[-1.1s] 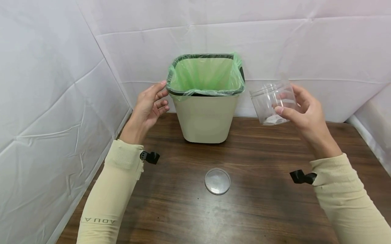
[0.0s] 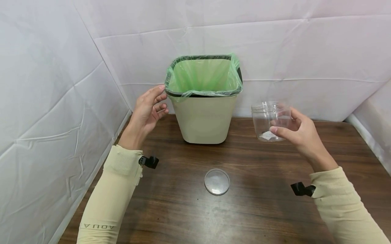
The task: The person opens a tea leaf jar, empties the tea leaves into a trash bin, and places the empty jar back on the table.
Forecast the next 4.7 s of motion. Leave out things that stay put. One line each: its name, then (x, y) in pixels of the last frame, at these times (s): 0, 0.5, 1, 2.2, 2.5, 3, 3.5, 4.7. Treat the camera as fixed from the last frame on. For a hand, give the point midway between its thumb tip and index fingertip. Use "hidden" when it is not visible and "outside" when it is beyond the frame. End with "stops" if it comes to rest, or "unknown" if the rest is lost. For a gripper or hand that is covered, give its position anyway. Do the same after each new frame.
clear plastic jar: (271, 121) (271, 127) (270, 136) (272, 146) (273, 149) (273, 153) (270, 157) (264, 167)
left hand: (168, 89) (167, 89) (166, 90) (168, 93) (168, 93) (169, 95) (170, 96) (174, 100)
right hand: (270, 120) (271, 125) (270, 132) (273, 144) (273, 146) (272, 150) (270, 155) (266, 165)

